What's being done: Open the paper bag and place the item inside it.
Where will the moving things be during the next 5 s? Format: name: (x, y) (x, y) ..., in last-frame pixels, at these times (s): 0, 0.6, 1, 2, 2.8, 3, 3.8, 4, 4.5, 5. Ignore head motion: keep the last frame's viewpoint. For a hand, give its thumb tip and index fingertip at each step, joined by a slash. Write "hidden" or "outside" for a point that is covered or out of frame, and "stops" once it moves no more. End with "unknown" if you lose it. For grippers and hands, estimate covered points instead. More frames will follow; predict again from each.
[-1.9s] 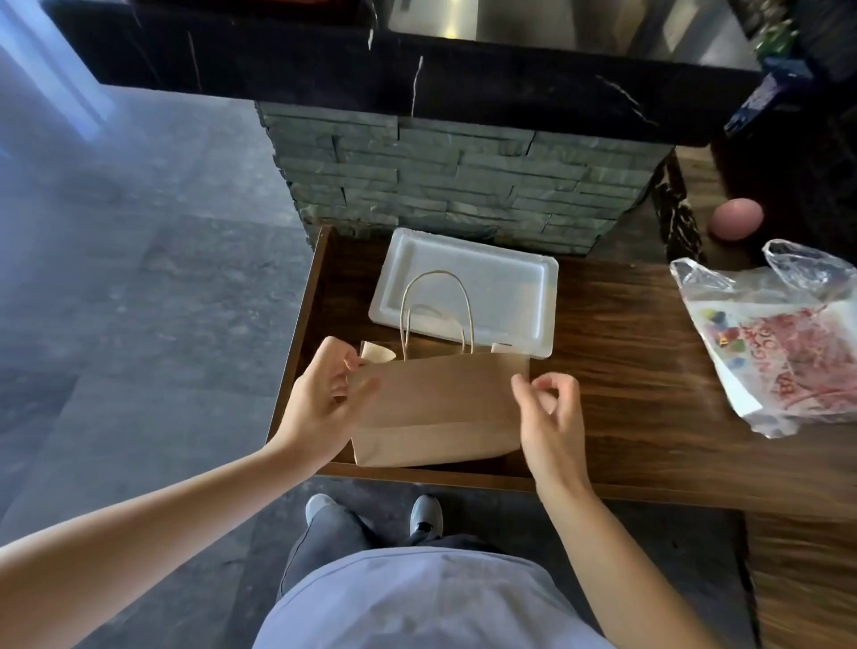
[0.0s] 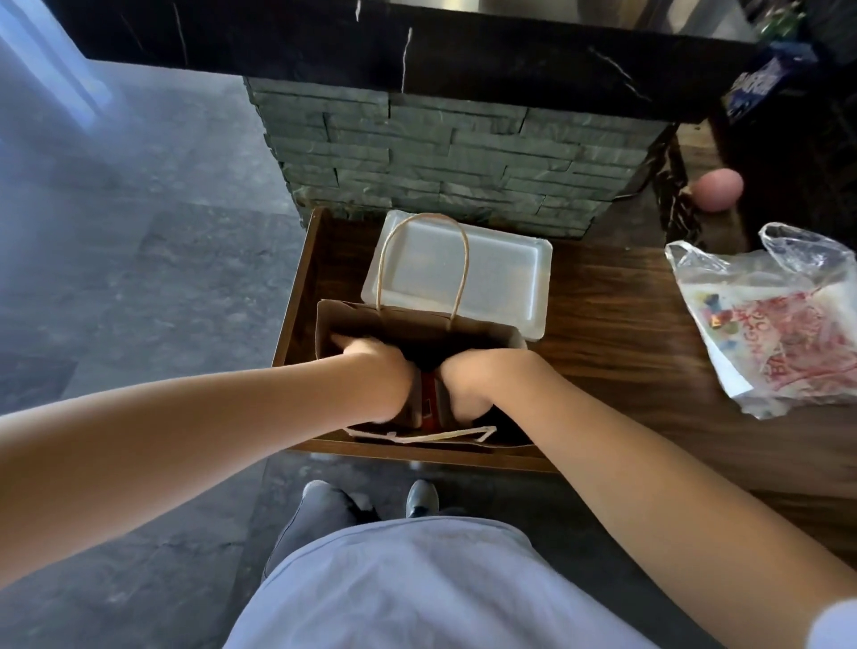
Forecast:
brown paper bag: (423, 375) (428, 368) (413, 381) (419, 348) stops
red pack with barcode: (428, 400) (418, 413) (417, 412) (478, 369) (455, 385) (428, 382) (396, 399) (393, 402) (406, 403) (405, 397)
right hand: (460, 409)/(451, 401) (424, 404)/(431, 391) (419, 393)/(434, 388) (485, 366)/(515, 331) (478, 357)/(483, 356) (456, 364)/(459, 370) (416, 377)/(424, 383) (415, 376)/(420, 383) (487, 370)/(492, 372) (458, 384)/(458, 381)

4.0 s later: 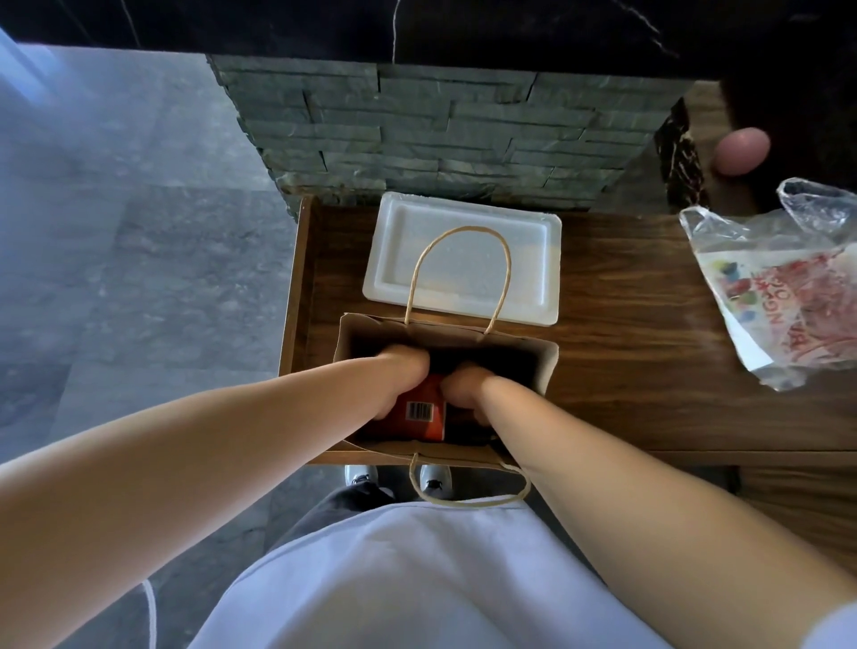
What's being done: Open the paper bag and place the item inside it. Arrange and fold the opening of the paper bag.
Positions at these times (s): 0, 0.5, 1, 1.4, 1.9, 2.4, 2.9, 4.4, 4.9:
small round container with pale top: hidden (485, 409) (468, 412) (469, 400) (474, 410) (480, 402) (492, 404) hidden hidden
left hand: (422, 350)/(416, 360) (433, 407)/(441, 386) (427, 426)/(442, 388) (423, 428)/(434, 397) (425, 423)/(428, 401) (431, 414)/(438, 388) (371, 355)/(380, 357) (352, 441)/(370, 404) (367, 404)/(382, 398)
right hand: (432, 382)/(436, 387) (508, 373)/(512, 372) (477, 387)/(476, 381) (474, 407)/(470, 400) (487, 440)/(484, 433) (508, 432)/(500, 428) (604, 458)/(588, 395) (491, 475)/(506, 422) (488, 445)/(494, 418)

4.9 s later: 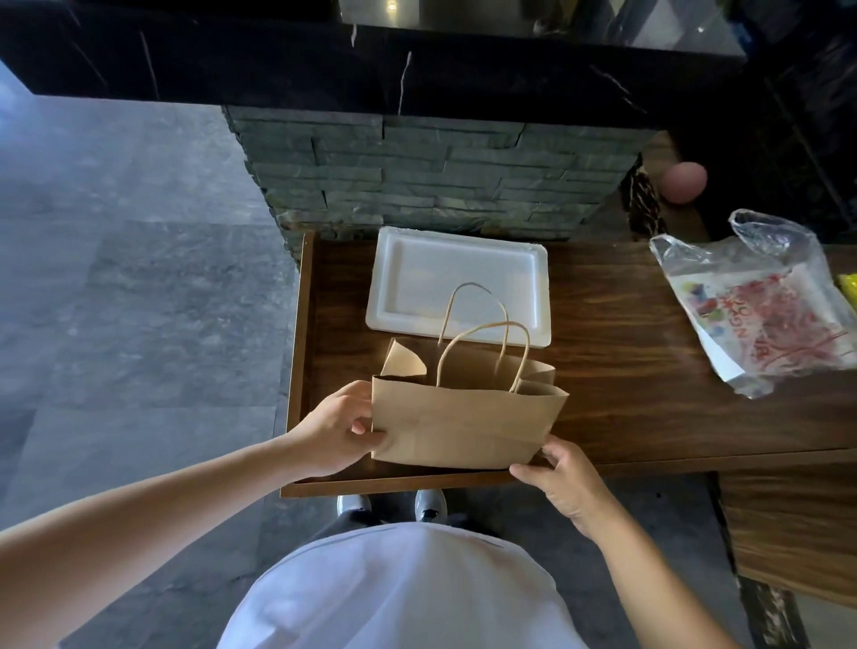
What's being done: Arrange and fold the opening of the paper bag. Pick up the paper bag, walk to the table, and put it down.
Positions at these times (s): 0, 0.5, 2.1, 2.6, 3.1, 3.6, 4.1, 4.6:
brown paper bag: (463, 408) (465, 399) (444, 429) (444, 442) (437, 441) (449, 433) (449, 433) (145, 599)
left hand: (385, 431)/(398, 424) (400, 400)/(386, 356) (435, 432)/(426, 394) unknown
right hand: (504, 464)/(508, 438) (512, 421)/(529, 386) (470, 420)/(469, 401) (457, 421)/(456, 423) (454, 437)/(451, 415) (493, 435)/(484, 406) (506, 427)/(502, 410) (201, 550)/(194, 531)

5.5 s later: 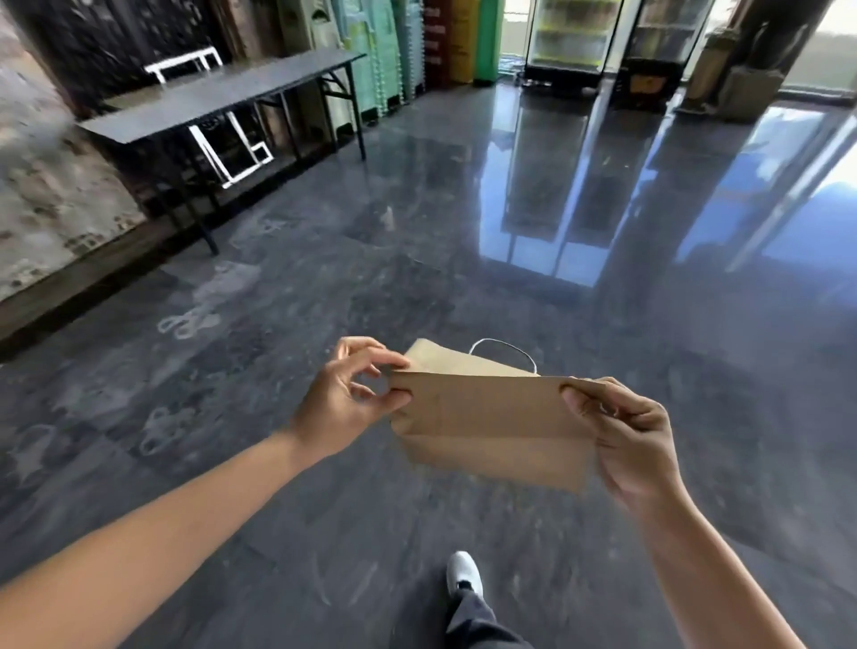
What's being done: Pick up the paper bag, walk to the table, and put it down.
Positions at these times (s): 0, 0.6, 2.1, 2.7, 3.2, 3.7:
brown paper bag: (491, 422) (334, 216) (239, 53) (220, 47) (221, 65) (221, 67)
left hand: (407, 400)/(408, 362) (294, 210)/(293, 199) (219, 47)/(218, 45) (208, 47)/(208, 47) (213, 69)/(210, 68) (212, 69)/(209, 67)
right hand: (565, 398)/(559, 387) (358, 179)/(358, 183) (247, 39)/(247, 40) (231, 42)/(230, 42) (226, 59)/(226, 60) (228, 64)/(226, 64)

